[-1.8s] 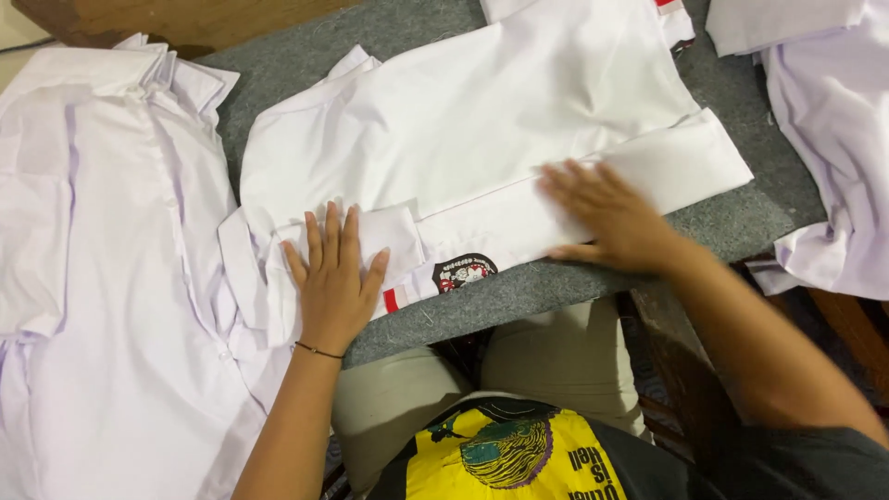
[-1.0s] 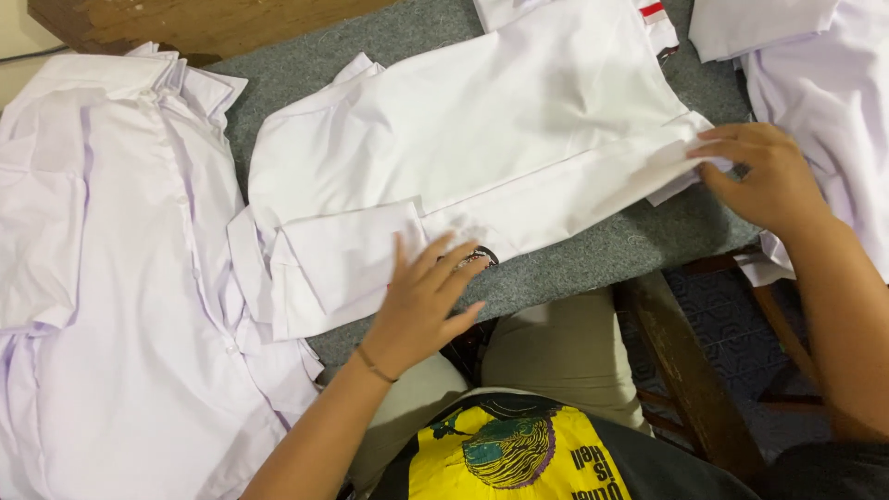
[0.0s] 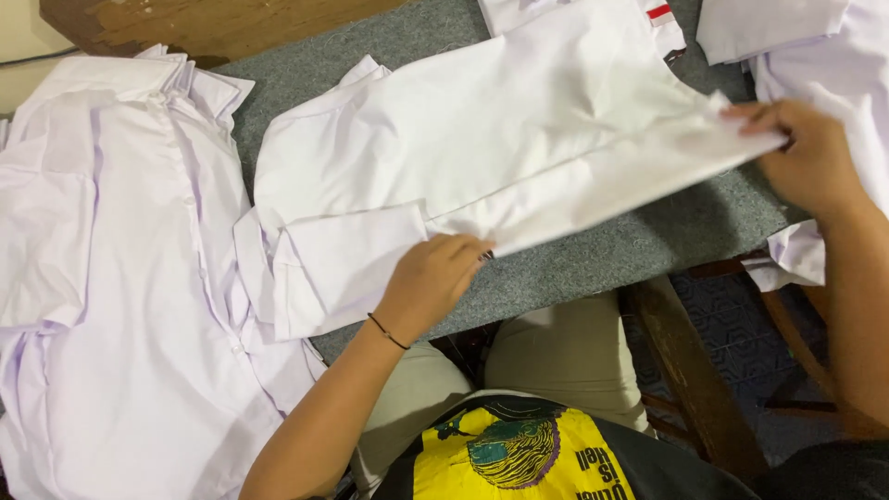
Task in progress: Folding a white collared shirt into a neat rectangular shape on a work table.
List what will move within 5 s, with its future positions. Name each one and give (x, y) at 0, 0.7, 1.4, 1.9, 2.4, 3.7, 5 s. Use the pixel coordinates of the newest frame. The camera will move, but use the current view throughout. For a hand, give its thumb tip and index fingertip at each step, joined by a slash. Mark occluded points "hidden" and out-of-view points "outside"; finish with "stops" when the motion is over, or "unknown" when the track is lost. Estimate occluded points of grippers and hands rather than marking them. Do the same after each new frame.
left hand: (478, 266)/(490, 244) (444, 252)/(430, 213) (439, 258)/(423, 216) (438, 261)/(419, 216) (435, 261)/(418, 216) (368, 265)/(350, 228) (385, 258)/(370, 218)
right hand: (760, 153)/(746, 138) (475, 276)/(466, 227) (659, 148)/(682, 113) (472, 249)/(476, 236) (490, 230)/(489, 226) (400, 298)/(402, 292) (456, 250)/(438, 206)

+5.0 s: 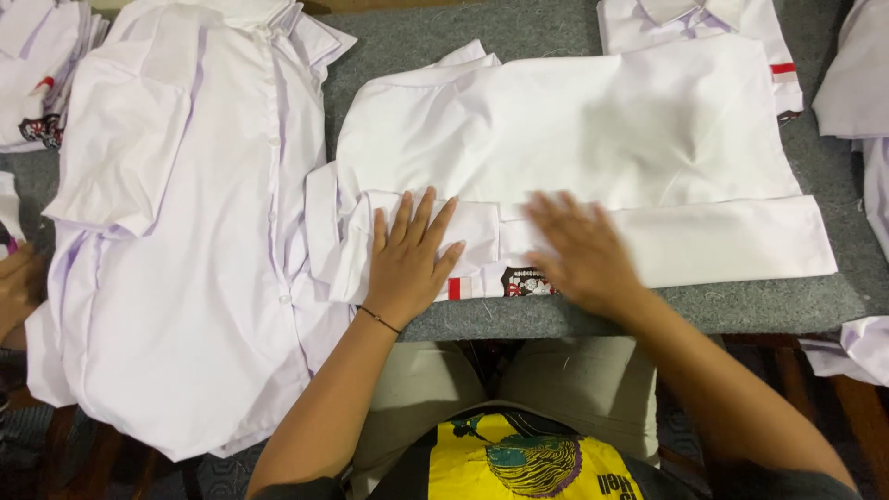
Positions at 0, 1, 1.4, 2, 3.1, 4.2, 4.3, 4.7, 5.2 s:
white collared shirt with badge: (558, 183) (549, 195) (558, 198) (563, 212) (572, 225) (563, 228) stops
left hand: (460, 246)/(452, 203) (377, 77)/(354, 114) (364, 100)/(356, 80) (349, 149)/(350, 129) (369, 190)/(367, 191) (377, 140)/(369, 144) (381, 141)/(369, 146) (362, 157)/(363, 153) (369, 154)/(364, 153)
right hand: (531, 256)/(525, 207) (753, 43)/(784, 28) (771, 68)/(775, 39) (790, 122)/(801, 109) (813, 134)/(809, 148) (760, 119)/(786, 126) (757, 125)/(774, 137) (783, 113)/(794, 122) (786, 92)/(803, 112)

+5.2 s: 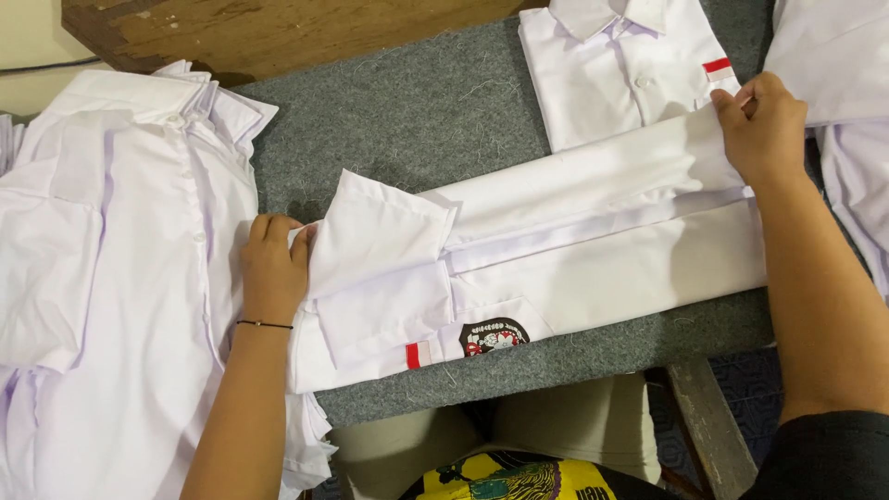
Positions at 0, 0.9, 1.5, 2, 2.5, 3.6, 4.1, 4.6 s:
left hand: (303, 230)/(298, 229) (300, 260)/(304, 240) (453, 241)/(452, 213) stops
right hand: (720, 94)/(741, 112) (717, 134)/(749, 146) (594, 156)/(593, 149) (525, 120)/(517, 73) (567, 173)/(559, 151) (572, 165)/(567, 157) (571, 161)/(564, 171) (543, 120)/(522, 81)

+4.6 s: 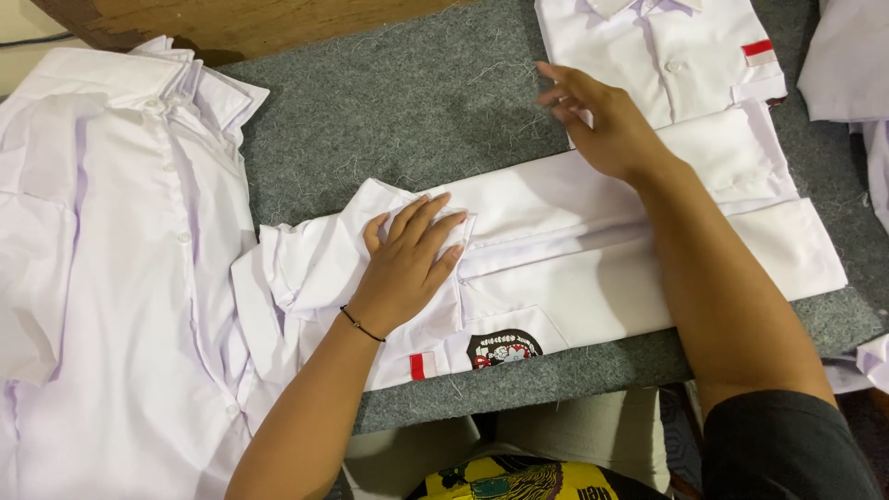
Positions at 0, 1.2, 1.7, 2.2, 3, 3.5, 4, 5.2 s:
left hand: (455, 248)/(462, 219) (454, 249)/(461, 219) (457, 249)/(461, 221) (455, 250)/(462, 220) (455, 250)/(462, 220) (454, 250)/(461, 218) (458, 250)/(462, 220) (375, 409)/(398, 387)
right hand: (565, 111)/(543, 66) (553, 195)/(560, 180) (547, 154)/(546, 150) (546, 151)/(535, 174) (565, 100)/(542, 111) (558, 96)/(531, 109) (565, 103)/(519, 131) (514, 133)/(505, 144)

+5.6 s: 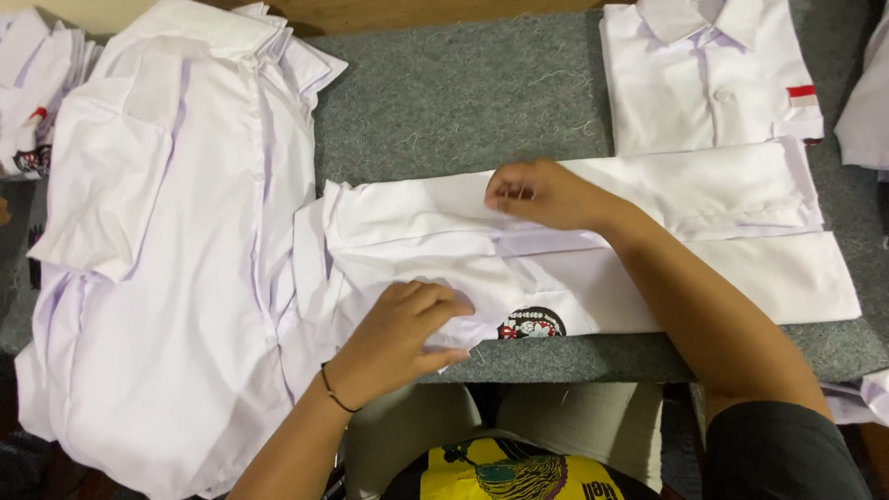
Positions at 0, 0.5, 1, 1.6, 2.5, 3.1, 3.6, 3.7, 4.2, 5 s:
white collared shirt with badge: (567, 250) (560, 256) (566, 260) (560, 262) (558, 252) (552, 254) stops
left hand: (467, 353)/(469, 312) (433, 352)/(439, 342) (473, 363)/(484, 349) (402, 373)/(405, 381) (434, 363)/(426, 361) (419, 381)/(408, 389) (419, 379)/(408, 388) (420, 380)/(409, 388) (448, 355)/(438, 337) (449, 370)/(443, 316)
right hand: (493, 205)/(488, 200) (476, 272)/(474, 262) (479, 269)/(472, 261) (493, 204)/(483, 214) (480, 239)/(473, 231) (459, 367)/(446, 356) (480, 384)/(477, 389) (471, 382)/(453, 358) (452, 347)/(456, 342) (457, 359)/(437, 366)

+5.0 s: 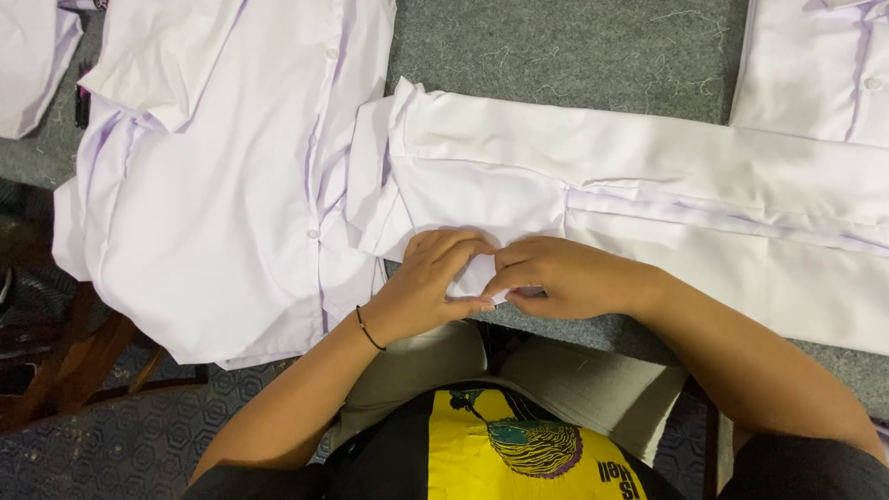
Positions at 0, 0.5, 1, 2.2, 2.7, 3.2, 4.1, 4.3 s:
white collared shirt with badge: (632, 212) (632, 213) (632, 213) (640, 220) (640, 220) (620, 214) (610, 214) (610, 214)
left hand: (490, 307)/(496, 252) (492, 309)/(491, 250) (491, 307)/(497, 252) (503, 248)/(498, 202) (485, 227)/(484, 193) (481, 222)/(465, 169) stops
right hand: (506, 297)/(482, 298) (506, 304)/(496, 301) (533, 345)/(519, 350) (612, 63)/(601, 70) (561, 47)/(561, 46) (424, 144)/(406, 132) (544, 9)/(525, 12) (530, 50)/(528, 11)

